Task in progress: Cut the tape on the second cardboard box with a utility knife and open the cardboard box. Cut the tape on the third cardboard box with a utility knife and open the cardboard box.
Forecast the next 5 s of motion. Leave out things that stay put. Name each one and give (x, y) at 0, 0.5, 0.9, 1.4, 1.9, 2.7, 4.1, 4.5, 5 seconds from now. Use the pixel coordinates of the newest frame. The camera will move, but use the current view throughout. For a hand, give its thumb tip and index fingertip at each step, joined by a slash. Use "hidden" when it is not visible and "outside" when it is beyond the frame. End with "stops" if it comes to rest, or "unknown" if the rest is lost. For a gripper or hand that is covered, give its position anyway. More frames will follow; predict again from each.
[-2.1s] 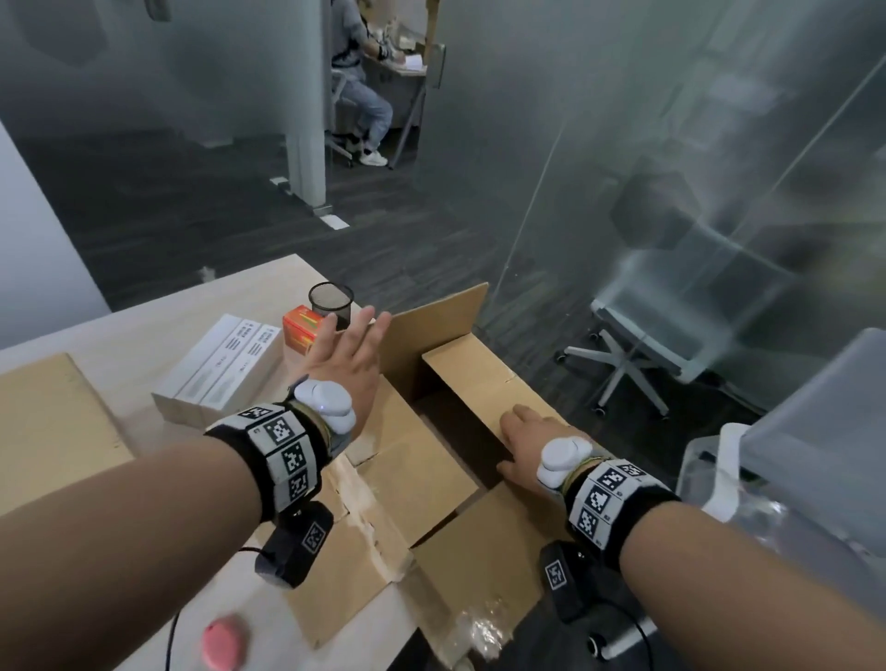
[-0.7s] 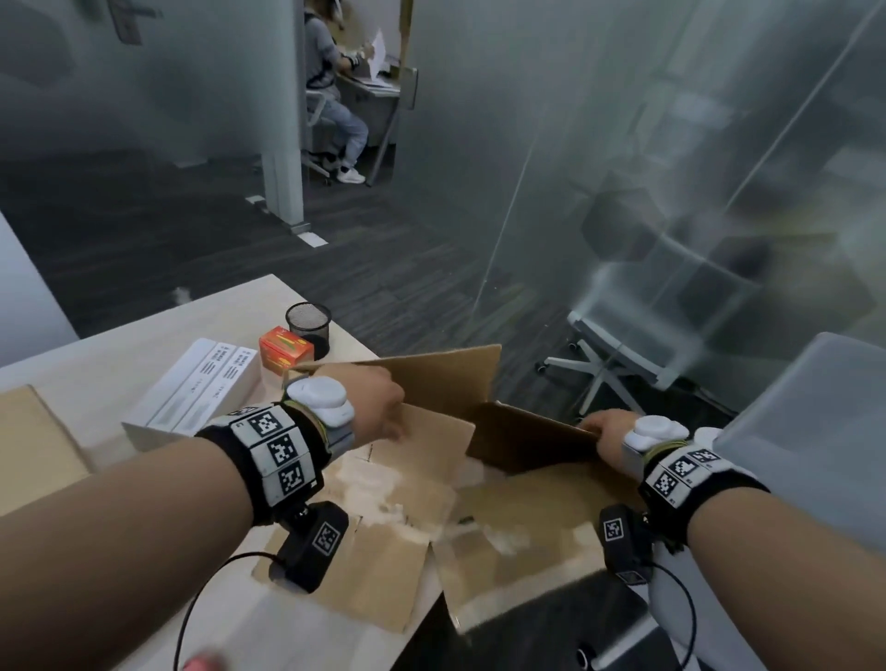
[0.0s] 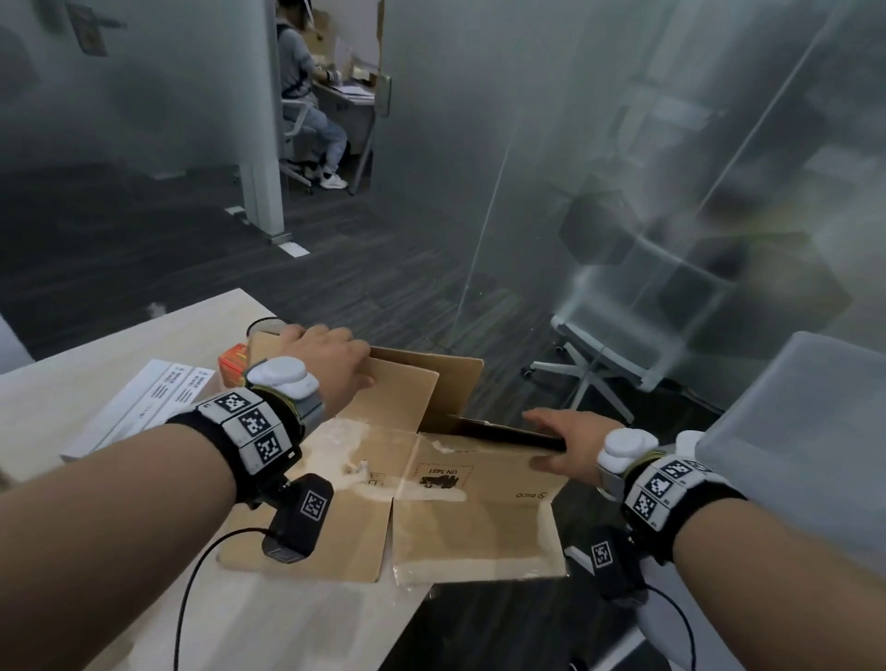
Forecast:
cardboard box with torn tape patches: (415, 470) (482, 409) (521, 358) (500, 528) stops
brown cardboard box with clear tape: outside outside outside outside outside outside (285, 552) (326, 533) (308, 542)
small pink utility knife: outside outside outside outside outside outside (424, 447) (401, 450) (272, 470)
left hand: (377, 369)/(362, 361) (475, 292)/(493, 293) (508, 321)/(517, 324) (456, 408)/(452, 417) (339, 437)/(349, 441) outside (337, 548)/(281, 557) (329, 511)/(325, 507) (195, 494)/(203, 506)
right hand: (528, 465)/(521, 420) (612, 353)/(617, 352) (637, 370)/(618, 362) (571, 457)/(572, 466) (439, 414)/(444, 426) outside (411, 452)/(415, 464) (399, 445)/(389, 441) (257, 481)/(256, 478)

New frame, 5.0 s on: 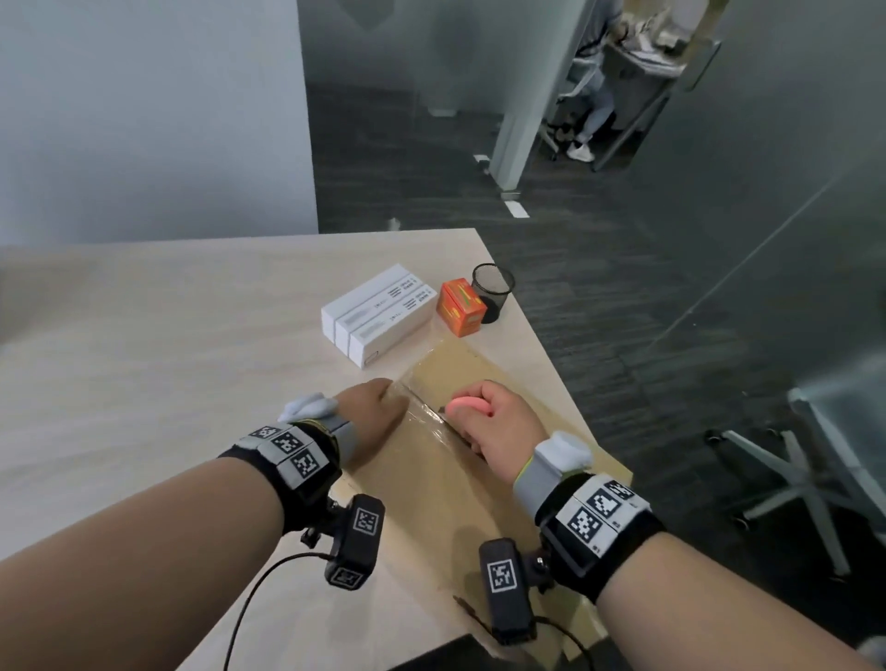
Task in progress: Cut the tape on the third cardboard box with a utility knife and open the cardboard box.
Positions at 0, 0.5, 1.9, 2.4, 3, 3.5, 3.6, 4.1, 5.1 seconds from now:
brown cardboard box with clear tape: (464, 484) (433, 466) (445, 467) (464, 474) (500, 486) (538, 499) (551, 497) (586, 504) (586, 500)
small pink utility knife: (468, 407) (417, 373) (454, 412) (512, 462) (580, 518) (661, 554) (685, 553) (694, 535) (679, 541)
left hand: (399, 391)/(398, 403) (400, 390)/(396, 406) (394, 392)/(394, 395) (399, 387)/(387, 401) (549, 529)/(552, 476) (602, 587)/(573, 503) (621, 575)/(593, 498) (652, 579)/(609, 512) (643, 581)/(600, 513)
right hand: (452, 409)/(453, 406) (412, 375)/(404, 370) (454, 410)/(442, 414) (508, 458)/(493, 463) (565, 510)/(556, 509) (638, 549)/(624, 547) (659, 545)/(643, 541) (663, 523)/(662, 510) (644, 524)/(643, 520)

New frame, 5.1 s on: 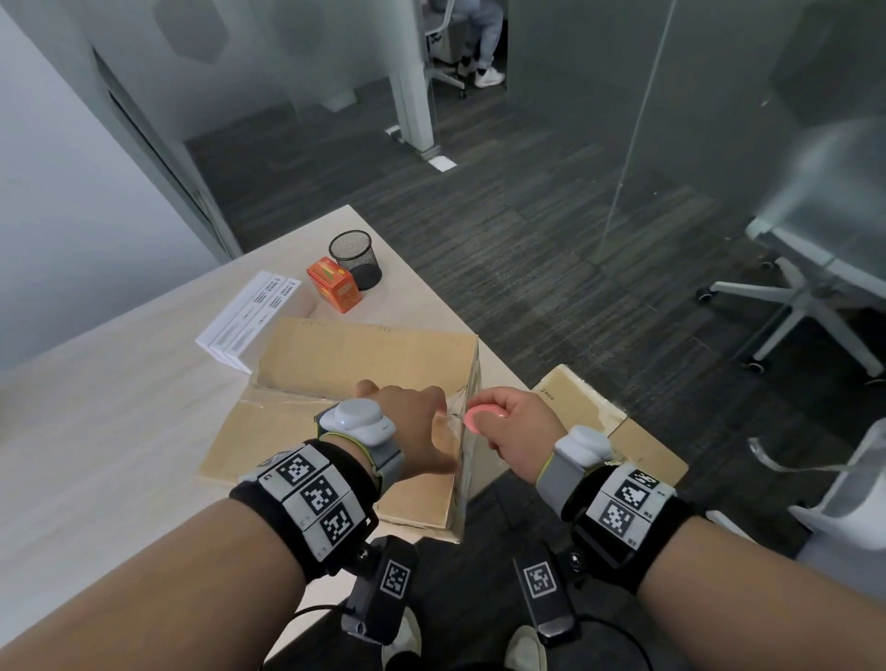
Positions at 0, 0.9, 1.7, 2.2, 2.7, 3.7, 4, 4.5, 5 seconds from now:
brown cardboard box with clear tape: (353, 415) (355, 415) (352, 417) (364, 419) (379, 419) (349, 405) stops
small pink utility knife: (483, 416) (498, 404) (474, 401) (489, 395) (371, 399) (234, 388) (240, 387) (258, 391) (260, 390)
left hand: (465, 465)/(438, 420) (430, 434)/(437, 427) (428, 435)/(438, 400) (291, 414)/(274, 380) (312, 408)/(313, 391) (240, 384)/(245, 383) (250, 382)/(242, 386) (268, 391)/(264, 386) (272, 389)/(271, 385)
right hand: (471, 413)/(463, 411) (488, 400)/(487, 394) (473, 402)/(469, 398) (487, 394)/(484, 389) (369, 388)/(371, 378) (279, 443)/(318, 399) (281, 448)/(315, 403) (276, 443)/(332, 416) (275, 443)/(331, 417)

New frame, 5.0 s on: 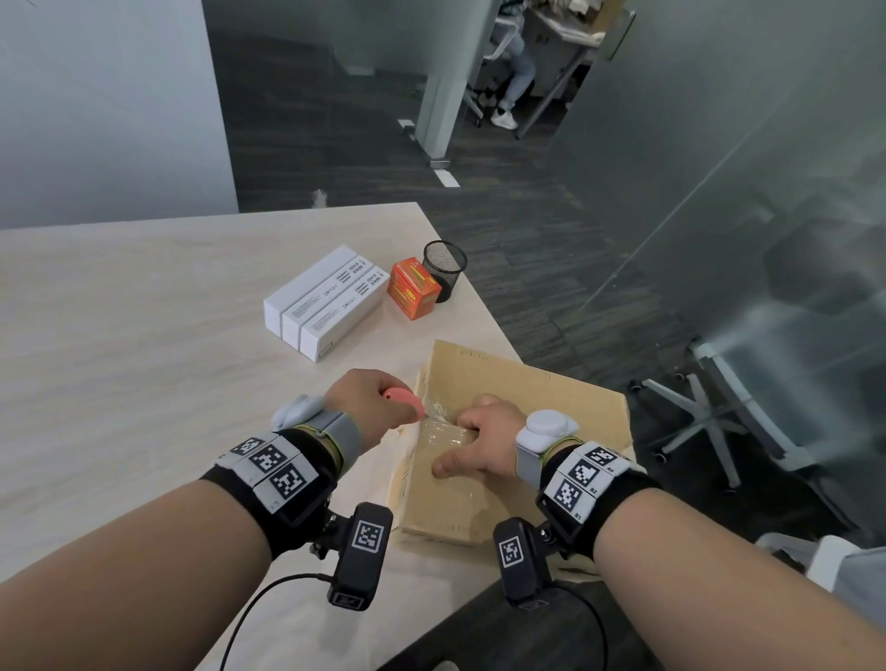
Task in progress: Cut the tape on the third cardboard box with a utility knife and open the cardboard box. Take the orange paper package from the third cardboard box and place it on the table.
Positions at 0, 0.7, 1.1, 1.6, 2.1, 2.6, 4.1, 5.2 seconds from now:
brown cardboard box with clear tape: (509, 450) (506, 451) (499, 458) (494, 469) (498, 464) (495, 465) (536, 485) (594, 537)
small pink utility knife: (404, 401) (402, 437) (382, 415) (386, 399) (399, 403) (406, 421) hidden hidden
left hand: (422, 406)/(415, 398) (412, 453)/(408, 449) (394, 422)/(383, 410) (399, 397)/(384, 391) (413, 404)/(400, 396) (414, 432)/(409, 416) (531, 444)/(503, 423) (446, 537)/(426, 451)
right hand: (430, 470)/(473, 451) (431, 470)/(474, 447) (461, 415)/(456, 384) (458, 435)/(454, 365) (459, 433)/(452, 359) (461, 429)/(449, 355) (568, 438)/(573, 458) (707, 526)/(707, 518)

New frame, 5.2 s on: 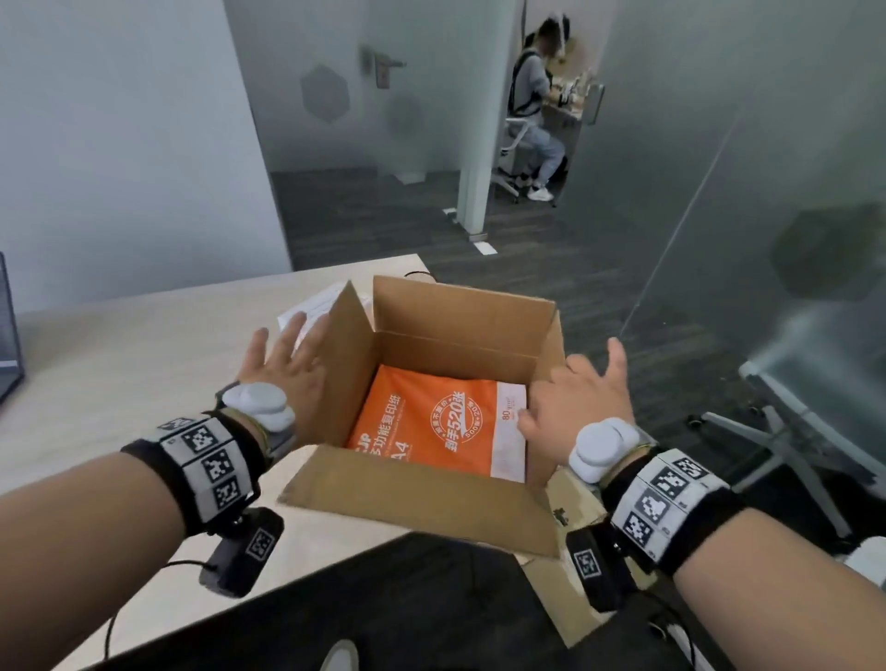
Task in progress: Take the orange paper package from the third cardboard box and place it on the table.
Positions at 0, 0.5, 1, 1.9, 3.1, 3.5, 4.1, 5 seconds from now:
brown cardboard box with clear tape: (443, 422) (448, 421) (445, 437) (443, 445) (436, 420) (439, 422) (427, 348) (427, 348)
orange A4 paper package: (440, 423) (440, 423) (440, 423) (440, 423) (420, 430) (410, 414) (418, 422) (445, 395)
left hand: (331, 417)/(325, 364) (372, 488)/(345, 452) (372, 447)/(357, 397) (375, 359)/(376, 330) (367, 366)/(376, 331) (373, 361)/(375, 333) (411, 395)/(422, 367) (414, 366)/(426, 353)
right hand: (522, 404)/(544, 412) (497, 501)/(530, 482) (474, 459)/(522, 484) (450, 349)/(463, 357) (456, 388)/(454, 397) (441, 369)/(448, 380) (426, 388)/(430, 391) (470, 382)/(474, 367)

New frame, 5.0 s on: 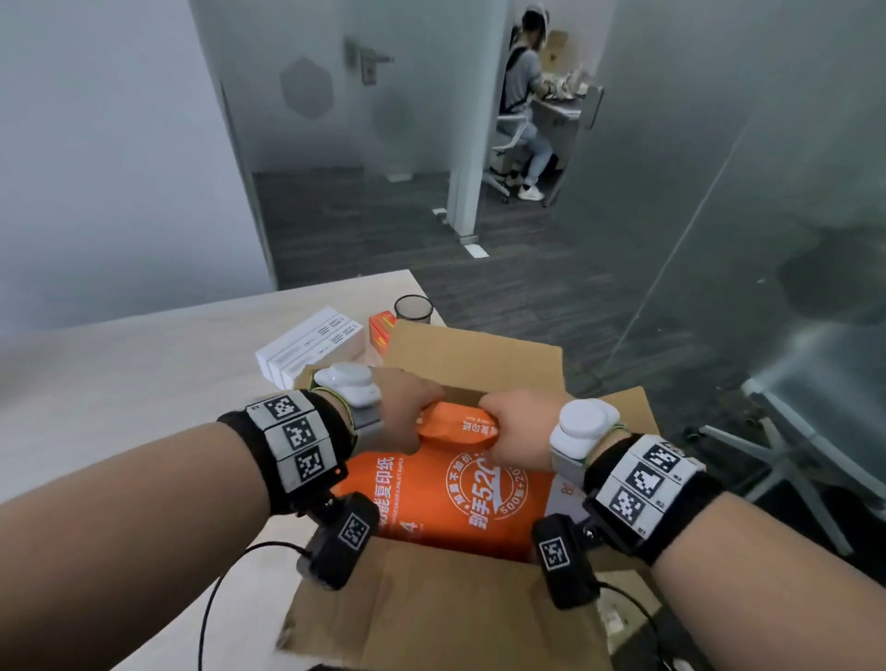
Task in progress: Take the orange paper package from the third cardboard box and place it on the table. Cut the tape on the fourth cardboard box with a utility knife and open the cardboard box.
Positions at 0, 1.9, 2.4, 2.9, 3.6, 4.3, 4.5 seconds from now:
brown cardboard box with clear tape: (464, 498) (464, 498) (464, 498) (464, 498) (476, 485) (471, 448) (487, 432)
small pink utility knife: hidden (251, 482) (257, 482) (240, 385) (416, 436) (482, 518) hidden
orange A4 paper package: (454, 484) (180, 451) (177, 451) (165, 453) stops
left hand: (414, 438)/(429, 420) (135, 443)/(103, 446) (152, 423)/(152, 403) (190, 403)/(194, 392) (370, 445)/(376, 407) (421, 541)/(419, 537) (445, 484)/(435, 483)
right hand: (482, 460)/(485, 440) (212, 485)/(240, 462) (257, 494)/(264, 478) (235, 389)/(239, 390) (407, 426)/(410, 437) (456, 532)/(463, 516) (468, 519)/(488, 511)

